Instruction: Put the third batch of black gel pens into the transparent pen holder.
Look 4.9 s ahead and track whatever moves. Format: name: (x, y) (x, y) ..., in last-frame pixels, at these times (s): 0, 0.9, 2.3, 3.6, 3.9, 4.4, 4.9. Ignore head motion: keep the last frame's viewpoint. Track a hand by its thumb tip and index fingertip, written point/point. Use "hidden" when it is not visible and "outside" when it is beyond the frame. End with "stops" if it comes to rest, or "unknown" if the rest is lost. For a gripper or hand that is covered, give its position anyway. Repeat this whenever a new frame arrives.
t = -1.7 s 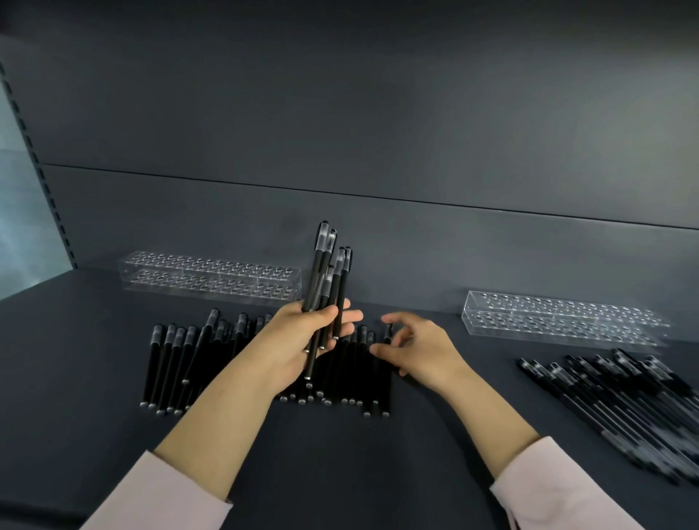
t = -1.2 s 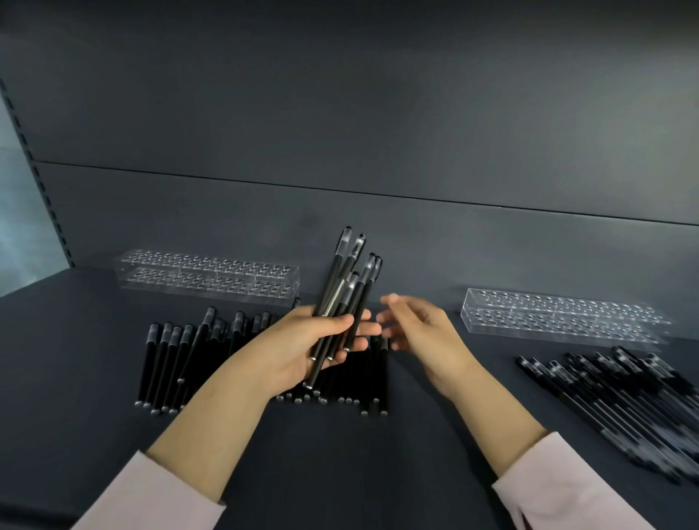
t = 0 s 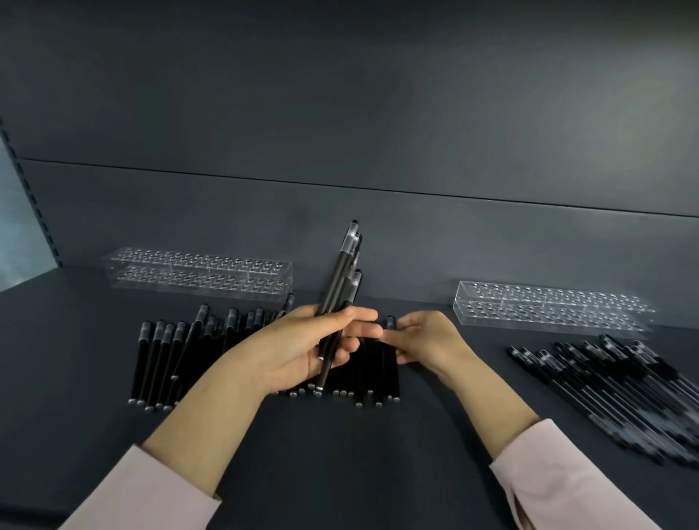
bunch of black gel pens: (339, 304) (350, 310) (336, 294) (318, 288) (333, 293) hidden hidden
clear-barreled gel pen: hidden hidden hidden (328, 280) (349, 294) (398, 312) (470, 332)
left hand: (358, 313)/(377, 318) (369, 325)/(384, 336) (349, 297)/(367, 310) (320, 280)/(327, 306) (335, 295)/(346, 331) (315, 328)/(299, 310) (400, 337)/(384, 302)
right hand: (375, 336)/(390, 333) (368, 299)/(365, 312) (377, 330)/(390, 327) (356, 290)/(355, 299) (352, 273)/(347, 276) (402, 280)/(401, 281) (470, 289)/(474, 286)

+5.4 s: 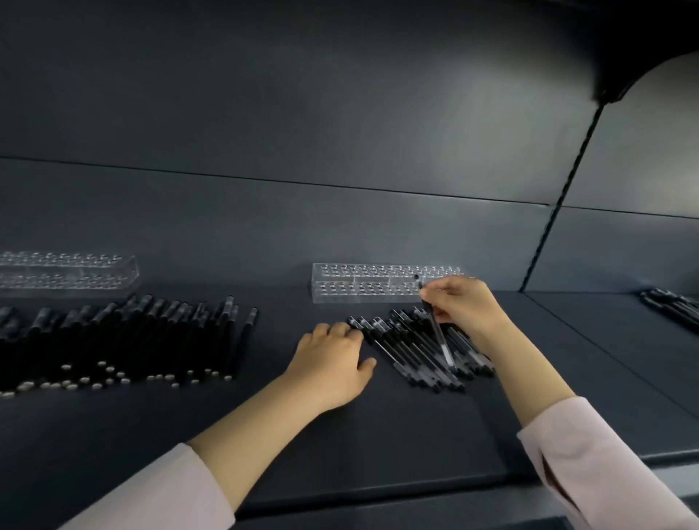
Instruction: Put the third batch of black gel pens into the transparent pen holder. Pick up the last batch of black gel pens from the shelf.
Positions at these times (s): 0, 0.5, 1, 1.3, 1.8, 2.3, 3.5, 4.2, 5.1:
bunch of black gel pens: (672, 306) (672, 306) (672, 306) (672, 306) (672, 306) (672, 306) (682, 311) (672, 308) (536, 347)
clear-barreled gel pen: (435, 321) (442, 345) hidden hidden hidden hidden hidden hidden hidden
left hand: (375, 356)/(361, 333) (380, 356)/(368, 332) (438, 310)/(420, 288) (560, 322)/(534, 300) outside/(682, 330) outside/(665, 317) outside/(676, 305) (693, 306)/(674, 306) (569, 335)/(554, 335)
right hand: (421, 290)/(422, 290) (415, 317)/(424, 321) (489, 293)/(489, 278) (617, 314)/(615, 293) outside outside (692, 295)/(684, 302) outside (575, 300)/(570, 301)

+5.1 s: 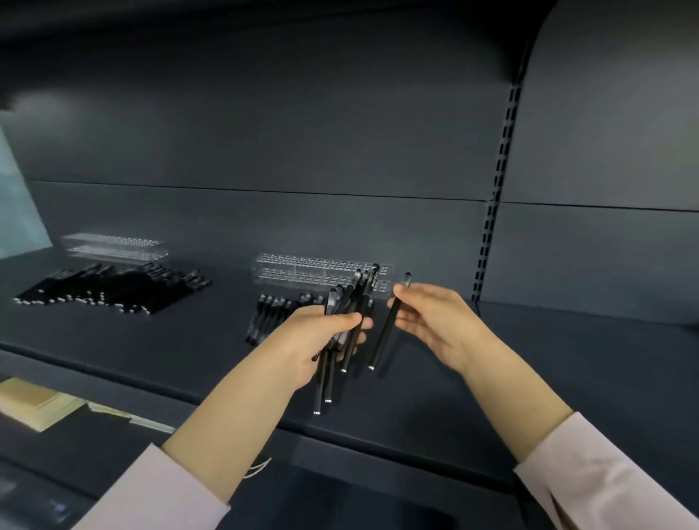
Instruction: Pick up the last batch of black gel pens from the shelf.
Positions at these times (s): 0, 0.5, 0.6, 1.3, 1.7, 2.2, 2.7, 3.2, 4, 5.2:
bunch of black gel pens: (343, 328) (256, 292) (223, 283) (164, 254) (166, 266) (162, 258) (160, 257) (160, 266) (212, 274) (225, 296)
black gel pen: (390, 321) (311, 268) (278, 262) (193, 284) hidden hidden hidden hidden hidden hidden
left hand: (362, 318)/(365, 320) (261, 281)/(265, 279) (228, 271)/(234, 270) (167, 251)/(166, 249) (168, 254)/(174, 257) (162, 246)/(171, 249) (160, 248)/(170, 251) (165, 260)/(172, 257) (215, 262)/(226, 265) (236, 281)/(232, 288)
right hand: (393, 288)/(390, 290) (320, 241)/(328, 228) (290, 238)/(299, 224) (198, 261)/(205, 254) (188, 272)/(201, 265) (226, 280)/(241, 278) (184, 287)/(195, 283) (175, 246)/(175, 247) (296, 300)/(295, 298) (287, 281)/(294, 275)

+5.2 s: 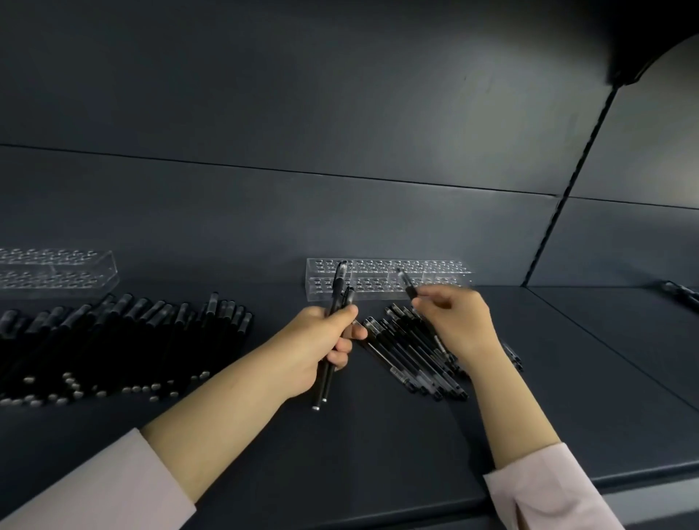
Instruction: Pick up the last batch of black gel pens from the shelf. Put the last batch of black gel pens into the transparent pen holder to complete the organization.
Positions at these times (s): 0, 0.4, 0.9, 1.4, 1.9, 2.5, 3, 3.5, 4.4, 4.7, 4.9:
bunch of black gel pens: (334, 333) (337, 331) (353, 335) (357, 351) (336, 340) (318, 311) (122, 314) hidden hidden hidden hidden
left hand: (357, 310)/(356, 321) (359, 308)/(371, 310) (370, 318)/(383, 318) (376, 335)/(385, 336) (354, 318)/(364, 311) (326, 293)/(326, 284) (132, 274)/(142, 273) (100, 309)/(84, 301) (321, 288)/(315, 271) (521, 343)/(502, 322) (607, 364)/(582, 339)
right hand: (415, 299)/(414, 289) (428, 315)/(419, 318) (412, 292)/(408, 301) (421, 276)/(423, 275) (424, 300)/(426, 297) (361, 305)/(359, 313) (175, 318)/(187, 287) (138, 346)/(145, 339) (390, 311)/(396, 279) (607, 370)/(605, 340) outside/(696, 360)

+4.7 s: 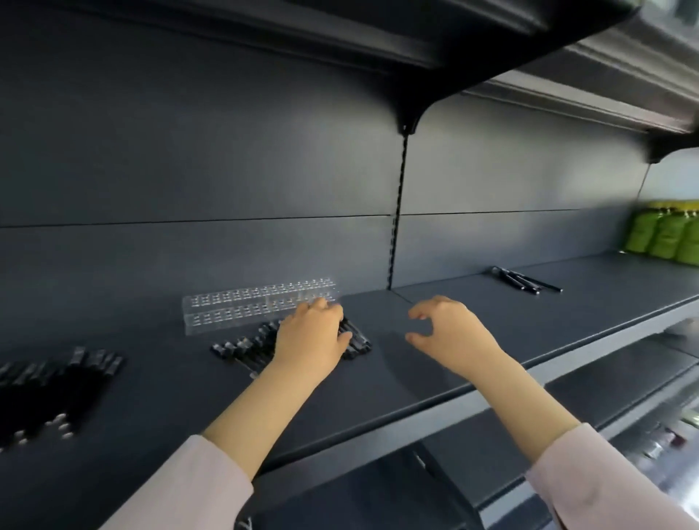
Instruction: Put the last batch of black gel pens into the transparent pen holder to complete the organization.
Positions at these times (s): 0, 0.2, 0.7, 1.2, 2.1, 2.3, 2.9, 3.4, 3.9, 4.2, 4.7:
bunch of black gel pens: (518, 280) (518, 280) (518, 280) (518, 280) (509, 277) (510, 277) (513, 278) (486, 291) (298, 391) (91, 417) outside
black gel pen: hidden hidden hidden hidden hidden hidden hidden (496, 279) (331, 322) (178, 310) (18, 355)
left hand: (350, 326)/(340, 315) (420, 329)/(407, 316) (498, 297)/(483, 289) (537, 288)/(509, 279) (522, 279)/(495, 276) (519, 281)/(496, 276) (523, 272)/(519, 278) (501, 282)/(501, 292) (319, 374)/(319, 377) (121, 392)/(135, 391) outside
right hand: (407, 332)/(409, 311) (479, 332)/(477, 314) (545, 291)/(544, 283) (541, 280)/(539, 278) (522, 261)/(521, 272) (524, 260)/(519, 268) (528, 256)/(524, 264) (491, 273)/(493, 275) (335, 313)/(326, 277) (175, 302)/(194, 262) (9, 341)/(41, 299)

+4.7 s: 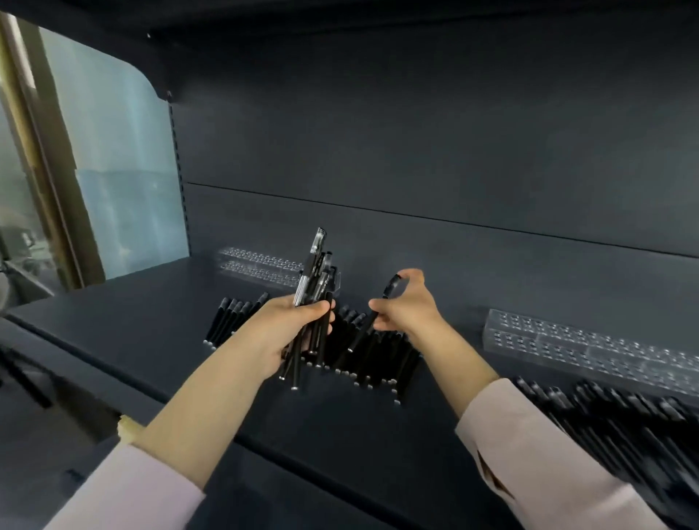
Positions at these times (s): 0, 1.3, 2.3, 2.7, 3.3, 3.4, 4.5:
bunch of black gel pens: (308, 308) (323, 297) (323, 301) (327, 301) (319, 301) (319, 300) (311, 298)
left hand: (329, 304)/(335, 305) (340, 290)/(347, 298) (339, 291)/(348, 298) (345, 295)/(351, 302) (333, 284)/(349, 290) (333, 285)/(348, 289) (327, 281)/(339, 288)
right hand: (373, 302)/(395, 275) (371, 277)/(369, 279) (387, 332)/(386, 328) (363, 281)/(356, 291) (371, 312)/(386, 297) (370, 321)/(381, 305) (372, 294)/(381, 296)

